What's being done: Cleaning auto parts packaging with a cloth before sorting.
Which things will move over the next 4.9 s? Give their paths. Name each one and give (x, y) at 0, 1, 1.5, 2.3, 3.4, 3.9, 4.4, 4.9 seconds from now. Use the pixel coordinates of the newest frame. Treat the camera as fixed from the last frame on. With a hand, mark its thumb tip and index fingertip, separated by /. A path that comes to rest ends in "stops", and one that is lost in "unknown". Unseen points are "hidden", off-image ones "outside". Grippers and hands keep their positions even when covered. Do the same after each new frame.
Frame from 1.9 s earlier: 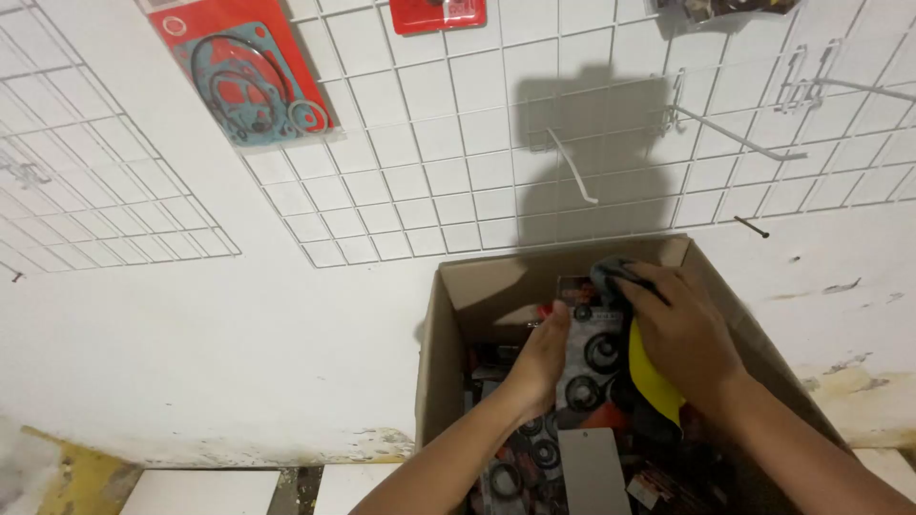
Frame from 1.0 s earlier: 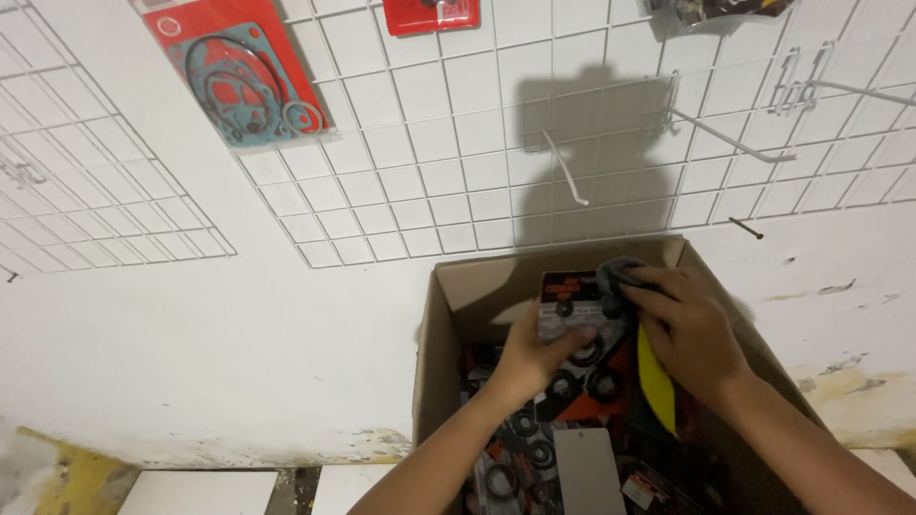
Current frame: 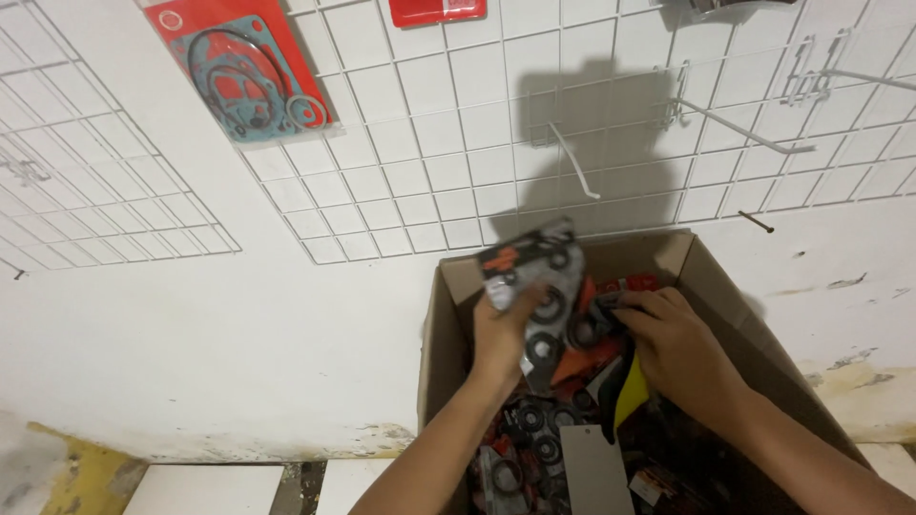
grey and orange blister pack of black oil seals: (552, 313) (554, 300) (578, 309) (566, 321) (598, 357) (598, 365) (566, 323) (573, 326)
yellow and grey cloth: (625, 369) (601, 388) (615, 411) (608, 434) (646, 366) (645, 376) (624, 388) (640, 380)
left hand: (539, 293)/(544, 282) (537, 291)/(566, 292) (552, 299)/(587, 307) (517, 282)/(566, 290) (587, 286)/(615, 313) (622, 359)/(622, 342) (548, 296)/(561, 286) (556, 299)/(569, 289)
right hand: (637, 340)/(614, 316) (602, 374)/(574, 346) (602, 397)/(572, 377) (611, 391)/(568, 364) (649, 300)/(630, 279) (620, 333)/(586, 324) (626, 351)/(602, 324) (642, 335)/(615, 313)

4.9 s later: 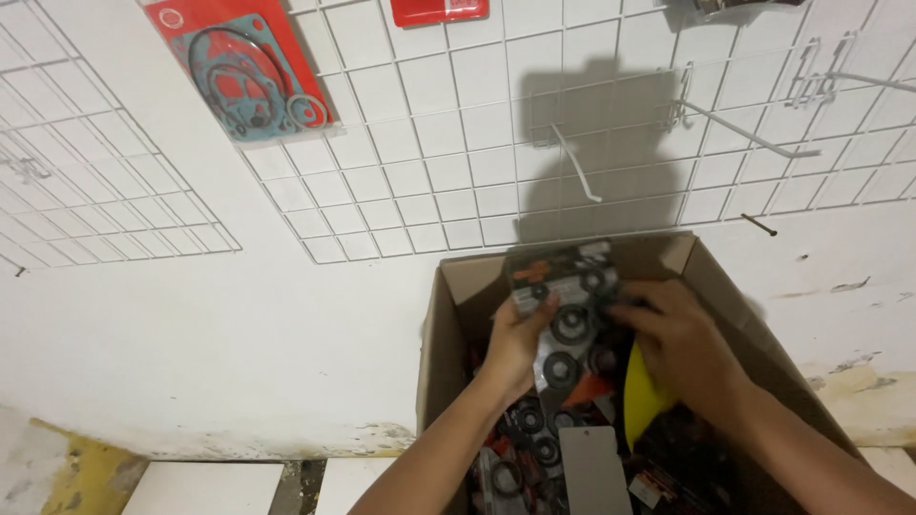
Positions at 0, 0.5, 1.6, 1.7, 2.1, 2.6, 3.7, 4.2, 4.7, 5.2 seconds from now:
grey and orange blister pack of black oil seals: (571, 326) (583, 353) (557, 321) (550, 316) (538, 305) (545, 303) (552, 296) (554, 299) (585, 320) (576, 316)
yellow and grey cloth: (638, 379) (610, 387) (617, 380) (614, 392) (612, 395) (603, 408) (644, 343) (630, 347) (656, 341) (646, 374)
left hand: (554, 299)/(566, 289) (550, 295)/(586, 301) (500, 282)/(530, 285) (489, 282)/(532, 279) (467, 285)/(515, 276) (468, 289)/(517, 275) (524, 278)/(545, 277) (536, 274)/(540, 271) (578, 288)/(561, 292) (558, 296)/(557, 289)
right hand: (640, 335)/(613, 312) (606, 356)/(586, 330) (600, 370)/(567, 346) (617, 372)/(582, 343) (615, 368)/(579, 340) (611, 395)/(574, 379) (609, 350)/(599, 324) (614, 343)/(603, 318) (639, 317)/(620, 289) (629, 341)/(607, 314)

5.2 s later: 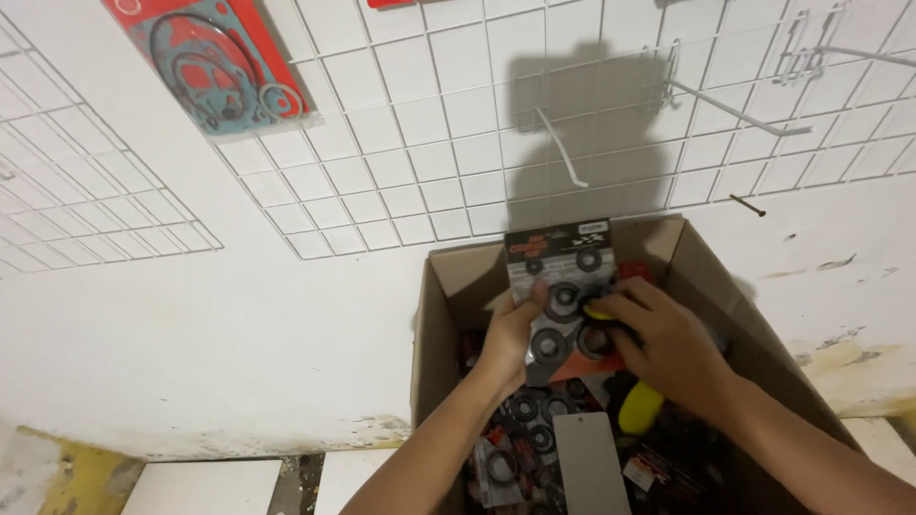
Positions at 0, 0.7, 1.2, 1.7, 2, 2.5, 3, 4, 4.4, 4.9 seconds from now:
grey and orange blister pack of black oil seals: (567, 303) (598, 340) (591, 361) (594, 379) (592, 357) (577, 346) (571, 339) stops
yellow and grey cloth: (638, 359) (656, 341) (640, 332) (642, 328) (641, 322) (640, 323) (642, 327) (632, 369) (629, 369) (653, 342)
left hand: (549, 284)/(547, 276) (591, 328)/(599, 303) (589, 371)/(582, 306) (601, 378)/(595, 322) (583, 368)/(572, 303) (572, 355)/(556, 294) (567, 347)/(552, 290) (567, 342)/(570, 320) (565, 346)/(571, 325) (562, 335)/(567, 316)
right hand: (621, 327)/(598, 300) (621, 282)/(608, 244) (612, 313)/(568, 280) (614, 337)/(579, 306) (628, 312)/(583, 283) (600, 301)/(585, 275) (617, 288)/(601, 265) (585, 326)/(572, 303) (576, 330)/(567, 307) (619, 295)/(612, 279)

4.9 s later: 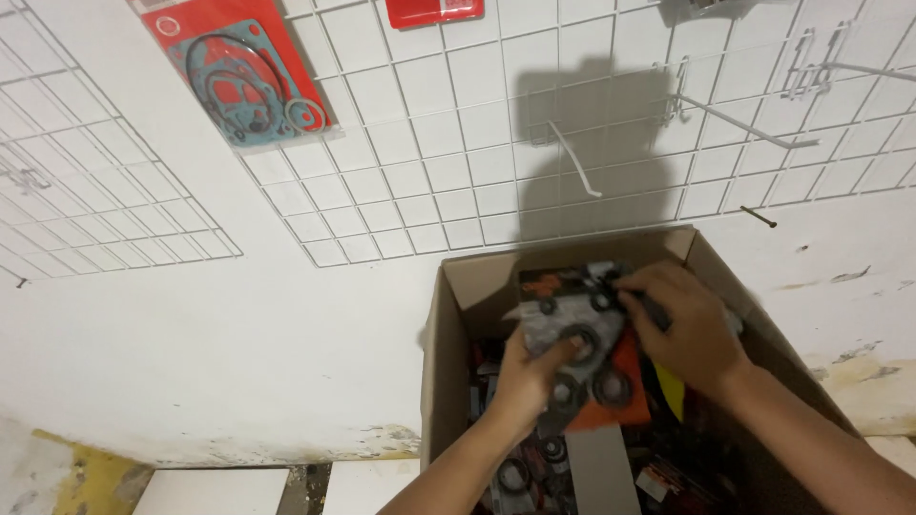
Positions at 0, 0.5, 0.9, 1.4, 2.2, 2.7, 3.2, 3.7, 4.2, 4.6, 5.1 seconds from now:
grey and orange blister pack of black oil seals: (584, 348) (535, 313) (537, 313) (552, 307) (530, 305) (573, 330) (555, 326) (586, 342) (584, 348) (593, 355) (611, 377)
yellow and grey cloth: (664, 353) (673, 377) (655, 385) (622, 402) (639, 394) (615, 387) (607, 372) (622, 362) (624, 354) (628, 342) (636, 327)
left hand: (574, 344)/(579, 326) (515, 303)/(530, 298) (515, 308)/(547, 305) (547, 315)/(564, 303) (509, 303)/(541, 296) (534, 308)/(591, 317) (499, 303)/(569, 311) (532, 302)/(594, 318) (526, 306)/(589, 313) (558, 322)/(587, 314) (599, 350)/(596, 335)
right hand: (630, 306)/(623, 290) (623, 354)/(606, 337) (587, 396)/(569, 369) (588, 357)/(595, 334) (609, 358)/(591, 334) (587, 341)/(579, 315) (583, 393)/(543, 365) (580, 374)/(559, 352) (609, 349)/(573, 321) (626, 346)/(586, 314) (604, 334)/(581, 308)

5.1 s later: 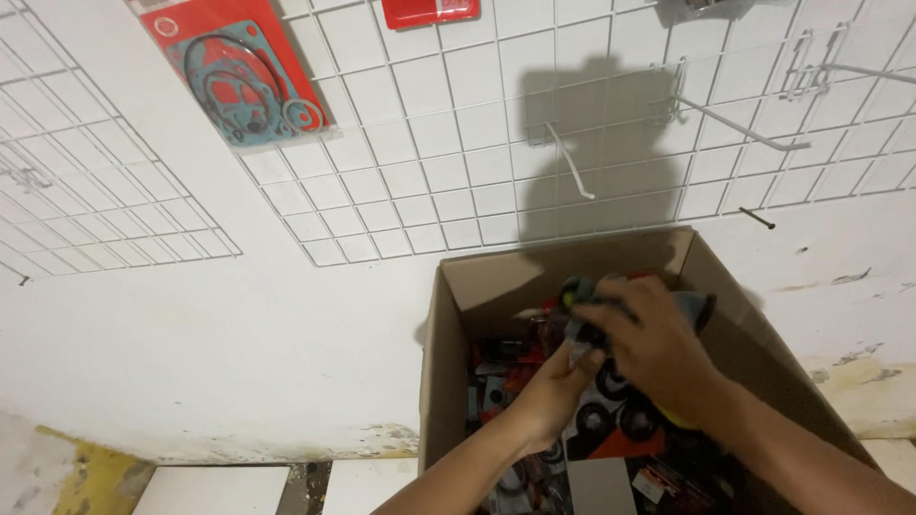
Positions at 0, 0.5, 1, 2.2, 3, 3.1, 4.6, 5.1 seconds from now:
grey and orange blister pack of black oil seals: (611, 381) (605, 371) (590, 356) (554, 328) (548, 320) (539, 311) (548, 309) (557, 328)
yellow and grey cloth: (637, 330) (636, 330) (659, 348) (642, 395) (630, 395) (622, 408) (646, 371) (630, 354)
left hand: (599, 353)/(596, 338) (587, 347)/(595, 320) (569, 332)/(578, 308) (519, 305)/(534, 283) (511, 302)/(525, 282) (499, 298)/(514, 284) (500, 301)/(552, 301) (491, 304)/(541, 300)
right hand: (605, 337)/(581, 311) (605, 331)/(583, 310) (636, 312)/(605, 289) (621, 366)/(587, 331) (604, 381)/(574, 354) (603, 387)/(572, 354) (634, 331)/(614, 306) (603, 363)/(576, 345)

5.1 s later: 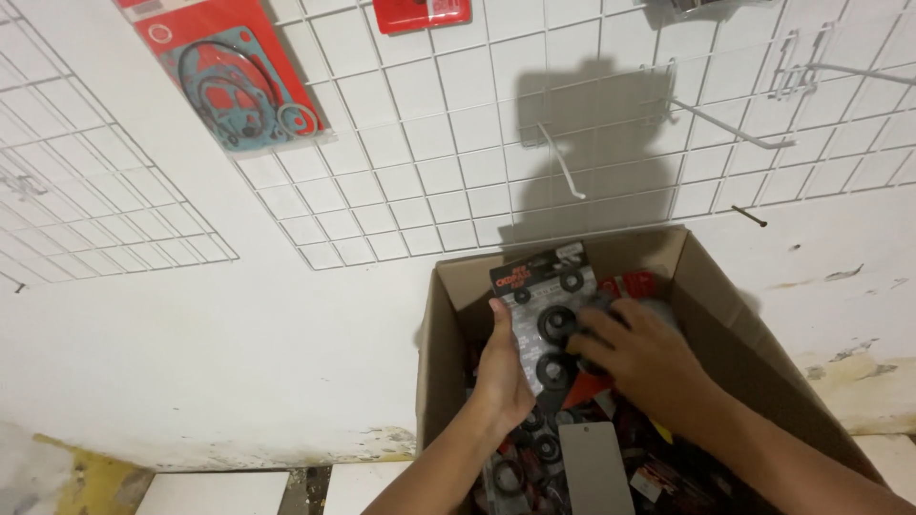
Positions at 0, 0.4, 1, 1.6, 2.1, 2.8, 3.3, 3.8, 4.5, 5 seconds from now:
grey and orange blister pack of black oil seals: (557, 325) (560, 329) (586, 354) (587, 349) (586, 349) (542, 318) (531, 307) (551, 329) (561, 338) (595, 356)
yellow and grey cloth: (630, 351) (635, 376) (632, 362) (629, 359) (628, 373) (637, 401) (656, 398) (641, 394) (637, 395) (639, 383)
left hand: (491, 301)/(541, 297) (499, 299)/(531, 294) (534, 309)/(549, 319) (534, 312)/(575, 323) (532, 310)/(579, 321) (475, 302)/(518, 290) (463, 301)/(502, 283) (494, 303)/(523, 291) (517, 307)/(543, 298) (566, 331)/(580, 312)
right hand: (602, 360)/(575, 342) (631, 345)/(595, 320) (596, 350)/(573, 321) (578, 394)/(556, 370) (575, 387)/(554, 372) (599, 406)/(575, 388) (641, 372)/(596, 352) (625, 358)/(589, 335) (622, 354)/(589, 336) (623, 331)/(591, 310)

